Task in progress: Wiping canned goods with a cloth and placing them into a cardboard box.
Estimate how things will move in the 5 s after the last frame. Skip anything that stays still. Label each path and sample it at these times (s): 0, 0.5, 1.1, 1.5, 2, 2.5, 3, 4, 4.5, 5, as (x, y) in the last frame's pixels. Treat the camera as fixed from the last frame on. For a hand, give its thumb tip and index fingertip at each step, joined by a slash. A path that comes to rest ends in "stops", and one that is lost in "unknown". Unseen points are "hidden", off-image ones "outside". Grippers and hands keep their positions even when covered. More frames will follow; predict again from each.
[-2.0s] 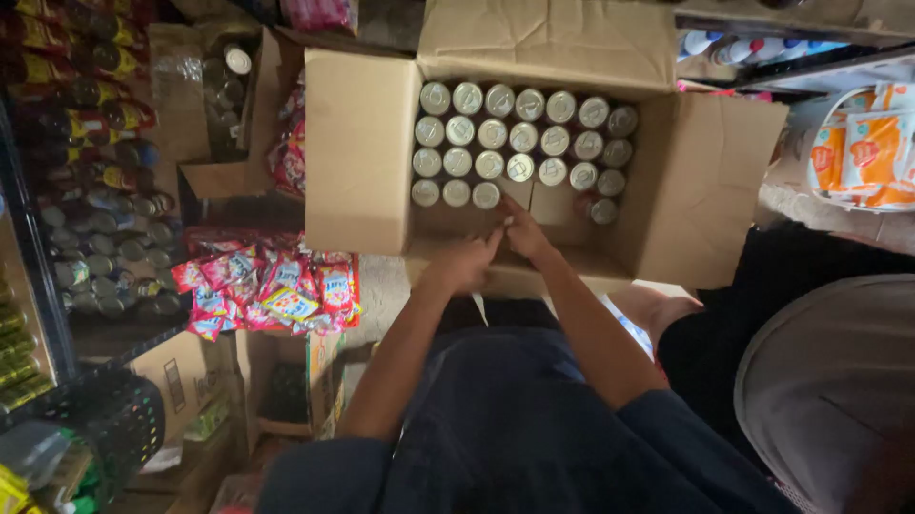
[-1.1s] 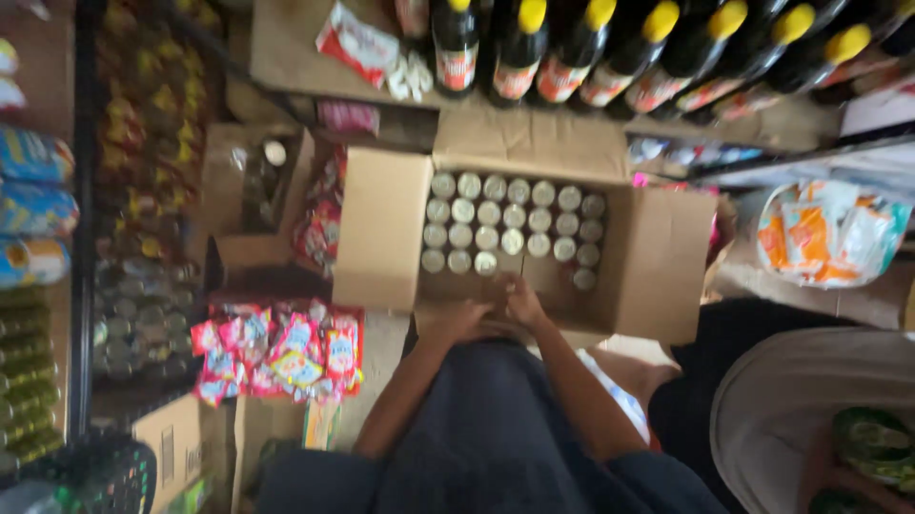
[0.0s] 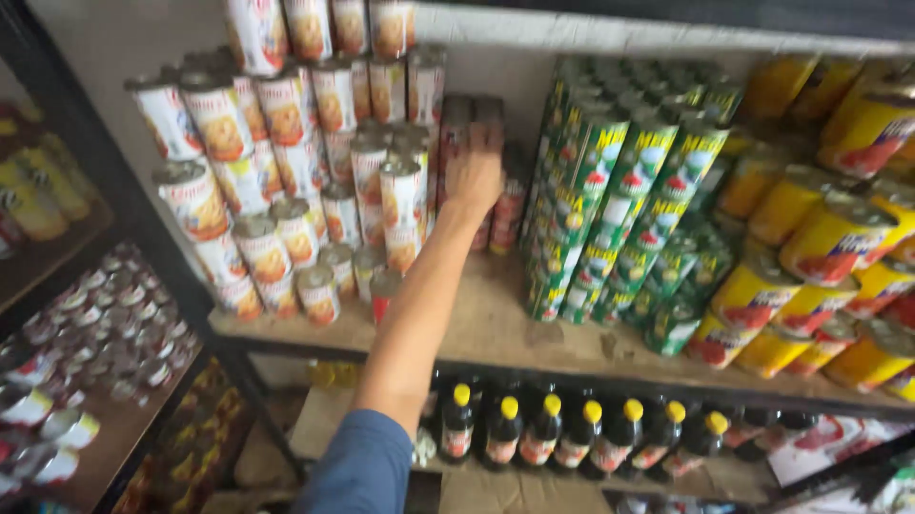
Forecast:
small off-white cloth: hidden hidden (517, 502) outside (442, 510) outside (443, 477) (439, 503) (449, 459) (450, 478)
red-labelled Don Primo can: hidden (499, 184) (484, 501) outside outside outside outside outside outside outside
left hand: (499, 166)/(496, 133) (526, 198)/(510, 178) (467, 467)/(468, 445) (451, 509)/(471, 480) (419, 503)/(440, 484) (418, 504)/(431, 479) (422, 509)/(435, 501) (423, 509)/(425, 493) (442, 498)/(450, 480) (414, 491)/(432, 480)

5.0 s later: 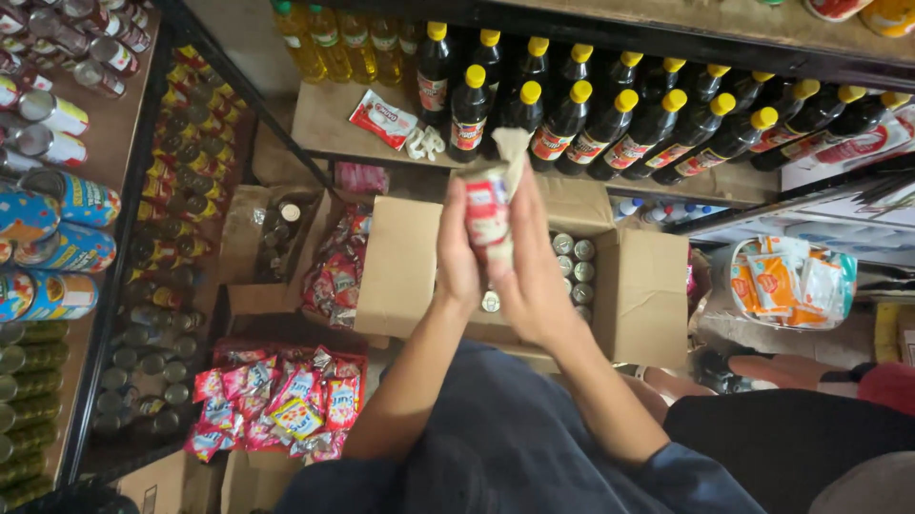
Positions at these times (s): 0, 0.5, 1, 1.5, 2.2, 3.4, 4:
small off-white cloth: (510, 160) (519, 185) (511, 183) (550, 145) (534, 185) (428, 143) (539, 149)
red-labelled Don Primo can: (488, 208) (492, 186) (496, 199) (511, 218) (498, 202) (423, 209) (511, 213)
left hand: (460, 176)/(477, 168) (491, 165)/(479, 150) (487, 182)/(494, 158) (498, 187)/(511, 154) (505, 191)/(491, 163) (404, 202)/(416, 179) (488, 195)/(505, 180)
right hand: (493, 268)/(510, 174) (499, 271)/(511, 194) (496, 281)/(500, 200) (516, 261)/(534, 182) (495, 296)/(513, 216) (430, 248)/(430, 164) (519, 246)/(544, 153)

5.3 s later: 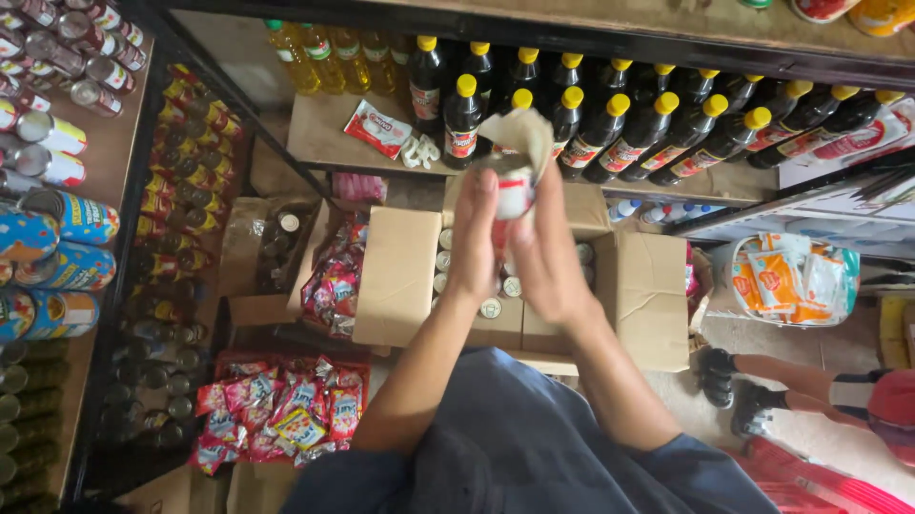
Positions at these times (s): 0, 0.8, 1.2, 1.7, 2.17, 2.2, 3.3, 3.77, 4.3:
small off-white cloth: (520, 136) (523, 175) (563, 210) (577, 206) (577, 220) (582, 215) (541, 225) (570, 240) (563, 225)
red-labelled Don Primo can: (510, 197) (499, 183) (512, 193) (540, 227) (540, 236) (546, 241) (523, 230) stops
left hand: (496, 177)/(504, 149) (501, 151)/(490, 130) (549, 204)/(511, 154) (560, 224)/(562, 184) (566, 225)/(560, 195) (569, 228)/(563, 199) (544, 222)/(550, 189) (554, 219)/(550, 195) (562, 216)/(549, 198)
right hand: (513, 223)/(540, 137) (506, 255)/(523, 177) (554, 229)/(561, 199) (582, 218)/(566, 212) (604, 222)/(590, 232) (602, 220)/(586, 229) (552, 236)/(534, 239) (562, 237)/(564, 231) (548, 221)/(560, 219)

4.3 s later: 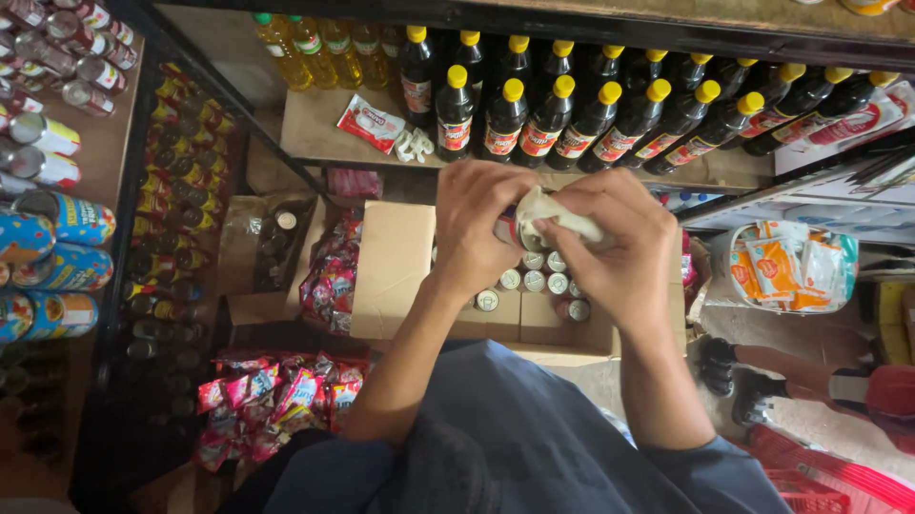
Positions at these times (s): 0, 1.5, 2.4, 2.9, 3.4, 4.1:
small off-white cloth: (555, 217) (487, 229) hidden hidden (526, 170) (524, 191)
red-labelled Don Primo can: (520, 224) (480, 200) (434, 201) (480, 185) (498, 181) (495, 187)
left hand: (554, 208)/(540, 190) (452, 176)/(467, 166) (462, 181)/(432, 159) (461, 146)/(466, 135) (495, 162)/(490, 162) (487, 170)/(474, 167)
right hand: (539, 213)/(551, 211) (521, 225)/(498, 212) (458, 277)/(451, 159) (505, 235)/(508, 170) (505, 255)/(531, 164) (534, 191)/(521, 201)

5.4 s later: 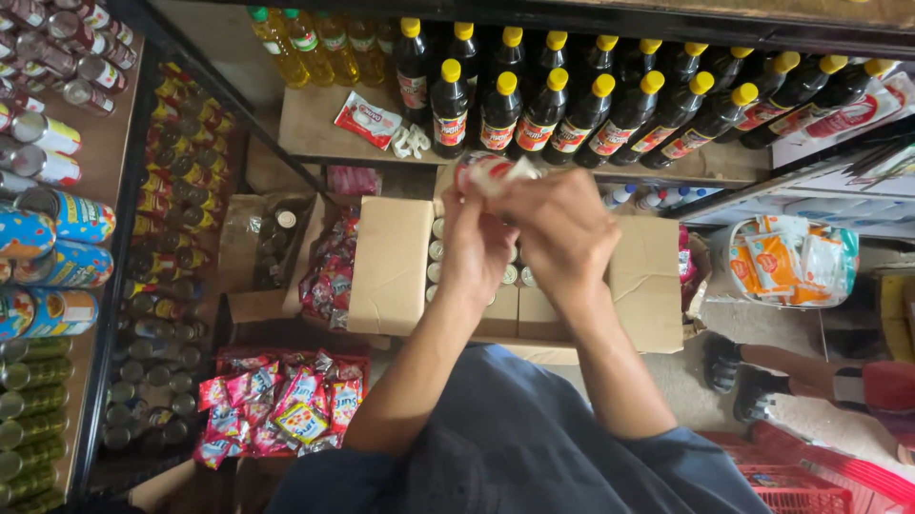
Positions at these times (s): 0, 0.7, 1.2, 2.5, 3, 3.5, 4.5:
small off-white cloth: (503, 176) (536, 193) (569, 264) (533, 253) outside outside outside
red-labelled Don Primo can: (486, 183) (501, 196) (531, 237) (511, 264) stops
left hand: (472, 171)/(471, 176) (485, 175)/(489, 182) (557, 251)/(524, 204) (522, 223)/(519, 197) outside outside (517, 11)/outside
right hand: (518, 187)/(495, 209) (537, 217)/(524, 228) (574, 253)/(563, 250) (537, 241)/(528, 236) (555, 30)/outside outside outside

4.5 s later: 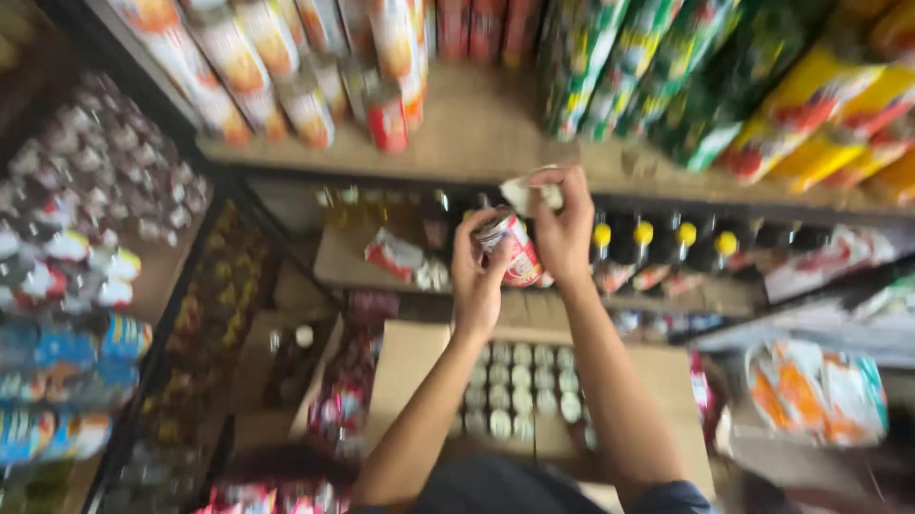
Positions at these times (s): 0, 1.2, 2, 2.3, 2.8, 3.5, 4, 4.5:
small off-white cloth: (529, 191) (518, 331) (506, 317) hidden hidden hidden hidden (557, 363)
red-labelled Don Primo can: (509, 250) (507, 353) (502, 347) (520, 357) (488, 324) (494, 332) (485, 322) (490, 325)
left hand: (512, 236)/(490, 206) (475, 319)/(500, 308) (485, 320)/(508, 306) (498, 313)/(521, 300) (469, 312)/(497, 289) (492, 327)/(481, 286) (492, 327)/(458, 285) (488, 324)/(463, 286)
right hand: (534, 195)/(529, 184) (520, 367)/(507, 351) (494, 426)/(503, 332) (511, 400)/(518, 308) (494, 429)/(491, 340) (520, 361)/(518, 309) (495, 375)/(517, 357) (533, 344)/(540, 347)

